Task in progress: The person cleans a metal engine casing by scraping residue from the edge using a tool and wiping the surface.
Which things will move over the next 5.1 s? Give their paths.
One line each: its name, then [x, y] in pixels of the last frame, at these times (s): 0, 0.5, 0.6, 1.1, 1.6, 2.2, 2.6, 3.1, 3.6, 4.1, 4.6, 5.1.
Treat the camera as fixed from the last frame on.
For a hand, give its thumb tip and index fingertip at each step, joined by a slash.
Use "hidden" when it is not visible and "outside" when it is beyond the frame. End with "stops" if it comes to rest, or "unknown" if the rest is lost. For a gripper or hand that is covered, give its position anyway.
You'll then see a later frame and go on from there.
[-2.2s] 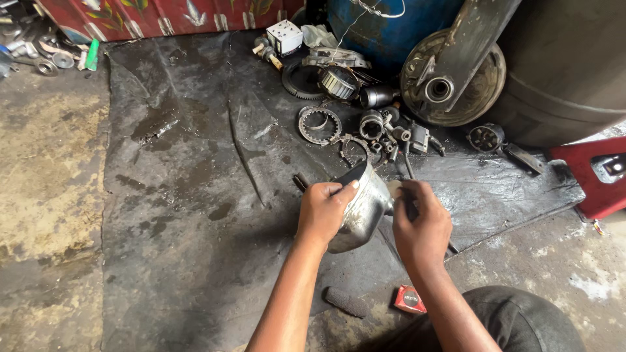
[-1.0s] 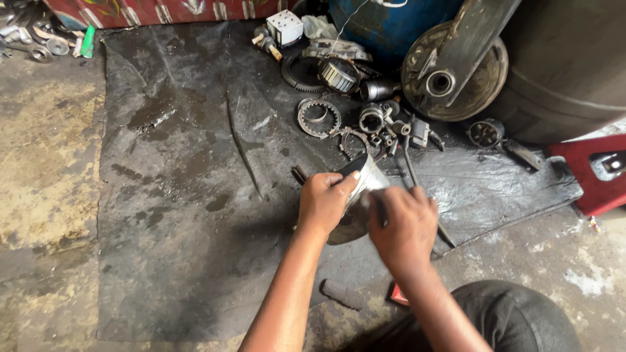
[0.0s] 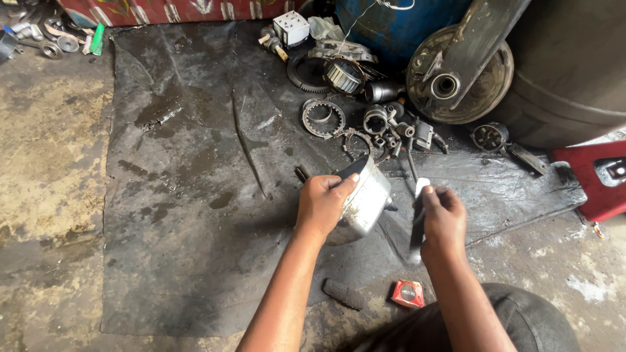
silver metal engine casing: [356, 201] [351, 201] [348, 199] [325, 196] [340, 205] [339, 201] [335, 201] [329, 220] [341, 214] [331, 231] [336, 225] [334, 225]
flat steel scraper blade: [419, 220] [393, 228] [390, 224] [375, 240] [381, 217] [383, 210] [383, 208] [380, 204] [389, 204] [369, 205] [375, 186] [370, 197]
left hand: [355, 177]/[354, 197] [331, 157]/[330, 194] [335, 154]/[329, 190] [368, 204]/[348, 219] [331, 158]/[324, 199] [307, 156]/[313, 192] [296, 150]/[307, 187] [274, 144]/[295, 187] [334, 169]/[345, 185] [338, 181]/[340, 207] [349, 203]/[348, 197] [349, 201]/[346, 190]
right hand: [427, 187]/[425, 192] [399, 191]/[391, 197] [394, 193]/[384, 191] [373, 207]/[364, 214] [384, 190]/[375, 194] [389, 184]/[378, 191] [391, 184]/[379, 192] [386, 185]/[377, 199] [397, 182]/[385, 194] [370, 193]/[376, 199] [375, 184]/[378, 177] [368, 192]/[374, 189]

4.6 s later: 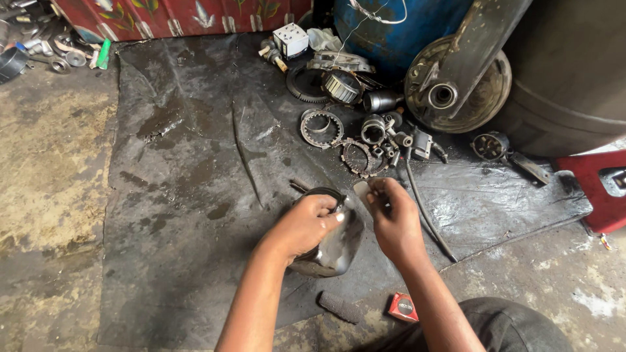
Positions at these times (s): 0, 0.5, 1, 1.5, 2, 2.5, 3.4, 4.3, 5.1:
flat steel scraper blade: [368, 198] [362, 210] [360, 248] [365, 247] [376, 202] [351, 209] [352, 212] [349, 213] [347, 206]
left hand: [342, 216]/[342, 210] [342, 213]/[339, 203] [346, 218]/[340, 202] [353, 221]/[355, 213] [344, 213]/[343, 203] [323, 223]/[327, 208] [343, 214]/[333, 216] [340, 216]/[331, 211] [338, 218]/[331, 215]
right hand: [368, 197]/[371, 190] [361, 205]/[367, 202] [364, 203]/[370, 206] [364, 201]/[367, 204] [375, 193]/[378, 191] [348, 202]/[351, 199] [354, 200]/[354, 197] stops

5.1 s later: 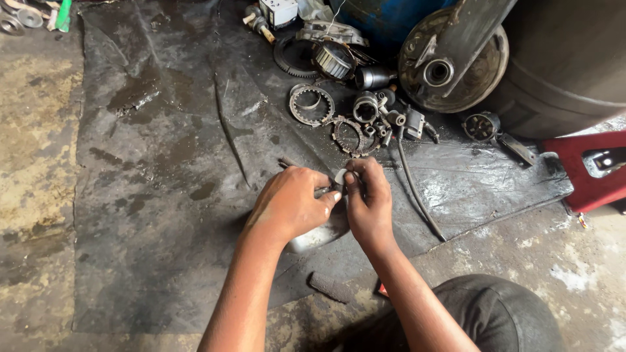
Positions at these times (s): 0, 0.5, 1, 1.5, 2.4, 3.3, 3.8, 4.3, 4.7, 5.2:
flat steel scraper blade: [343, 186] [366, 176] [353, 185] [352, 181] [344, 202] [357, 171] [366, 159] [357, 168] [380, 148] [389, 164]
left hand: [336, 198]/[327, 194] [337, 194]/[329, 182] [336, 191]/[326, 180] [332, 200]/[321, 187] [331, 202]/[306, 200] [331, 197]/[310, 194] [329, 201]/[307, 196] [327, 204]/[304, 198] [320, 198]/[307, 197] [322, 196]/[311, 190]
right hand: [350, 177]/[351, 172] [373, 170]/[373, 168] [358, 169]/[359, 172] [360, 170]/[357, 171] [346, 188]/[346, 186] [361, 170]/[358, 168] [371, 167]/[358, 172] [362, 171]/[350, 177] [382, 142]/[381, 142] [400, 159]/[390, 153]

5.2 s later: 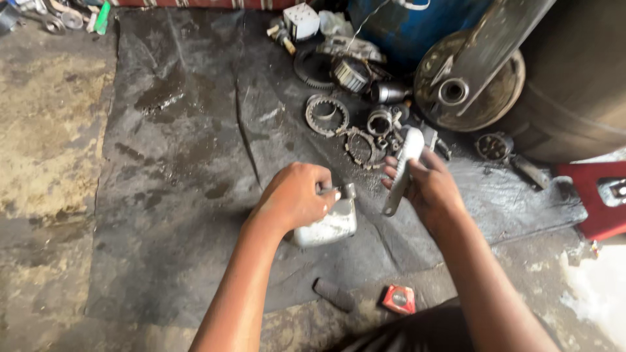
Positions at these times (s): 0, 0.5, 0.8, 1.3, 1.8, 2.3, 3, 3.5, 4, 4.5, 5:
silver metal engine casing: [320, 213] [320, 214] [319, 212] [321, 211] [319, 214] [320, 209] [316, 206] [298, 208] [295, 209] stops
flat steel scraper blade: [403, 171] [359, 173] [374, 164] [379, 160] [370, 173] [442, 133] [376, 156] [349, 175] [352, 172] [362, 165] [365, 170]
left hand: [337, 196]/[327, 190] [337, 195]/[324, 194] [335, 195]/[323, 194] [336, 191]/[322, 191] [339, 196]/[325, 192] [335, 190]/[323, 187] [316, 143]/[310, 189] [321, 141]/[315, 177] [319, 146]/[316, 180] [315, 149]/[311, 182] [312, 147]/[310, 182]
right hand: [415, 166]/[404, 160] [371, 168]/[372, 172] [386, 172]/[380, 180] [386, 168]/[382, 171] [385, 174]/[385, 179] [449, 133]/[439, 146] [382, 163]/[384, 166] [373, 183]/[360, 184] [366, 189]/[367, 188] [373, 183]/[367, 184] [366, 180]/[367, 199]

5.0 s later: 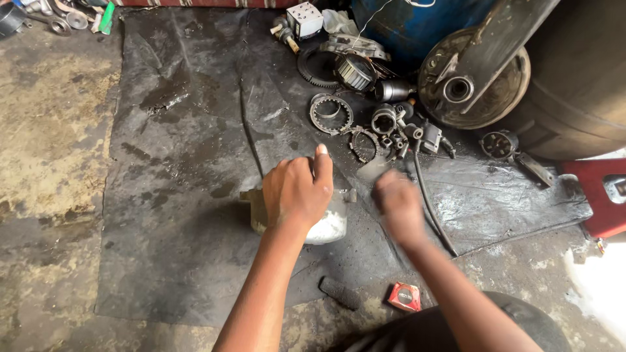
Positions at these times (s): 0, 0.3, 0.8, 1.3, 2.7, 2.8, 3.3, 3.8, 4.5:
silver metal engine casing: [303, 213] [303, 214] [297, 208] [310, 205] [310, 204] [311, 205] [316, 204] [307, 207] [307, 211]
flat steel scraper blade: [373, 171] [360, 189] [347, 181] [375, 167] [356, 184] [360, 178] [381, 168] [368, 207] [364, 207]
left hand: [323, 148]/[320, 182] [312, 150]/[308, 181] [300, 153]/[296, 175] [312, 144]/[311, 170] [318, 145]/[321, 170] [315, 143]/[317, 169] [325, 147]/[327, 174] [324, 148]/[321, 173] [333, 151]/[326, 180]
right hand: [374, 181]/[375, 200] [367, 190]/[362, 200] [369, 184]/[359, 190] [375, 173]/[382, 188] [360, 188]/[368, 203] [368, 178]/[369, 204] [381, 167]/[397, 185] [373, 189]/[380, 200] [375, 190]/[385, 205]

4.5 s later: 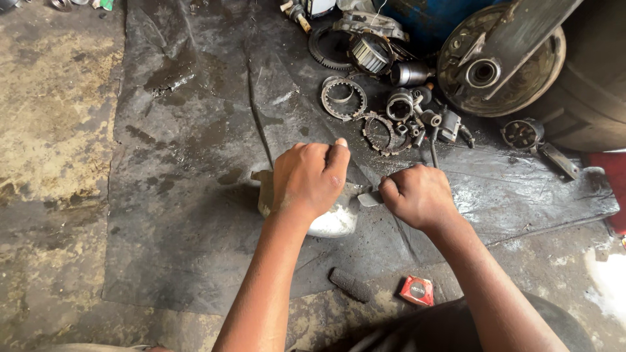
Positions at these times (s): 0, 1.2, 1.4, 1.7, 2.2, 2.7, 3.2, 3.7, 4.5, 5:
silver metal engine casing: [313, 203] [318, 201] [318, 206] [324, 201] [320, 200] [324, 201] [331, 210] [329, 208] [330, 199] [332, 204]
flat steel scraper blade: [373, 198] [387, 165] [401, 156] [409, 148] [371, 178] [366, 177] [361, 172] [359, 173] [357, 164] [366, 172]
left hand: [342, 139]/[333, 171] [369, 147]/[355, 180] [332, 135]/[322, 170] [343, 139]/[337, 174] [340, 135]/[330, 167] [351, 131]/[332, 175] [347, 143]/[333, 178] [342, 144]/[334, 181] [345, 144]/[338, 180] [354, 154]/[350, 188]
right hand: [385, 181]/[394, 197] [398, 151]/[407, 173] [416, 145]/[418, 167] [411, 141]/[414, 169] [378, 177]/[399, 202] [371, 176]/[381, 201] [364, 176]/[381, 200] [364, 178]/[376, 204] [361, 169]/[374, 193] [372, 166]/[364, 184]

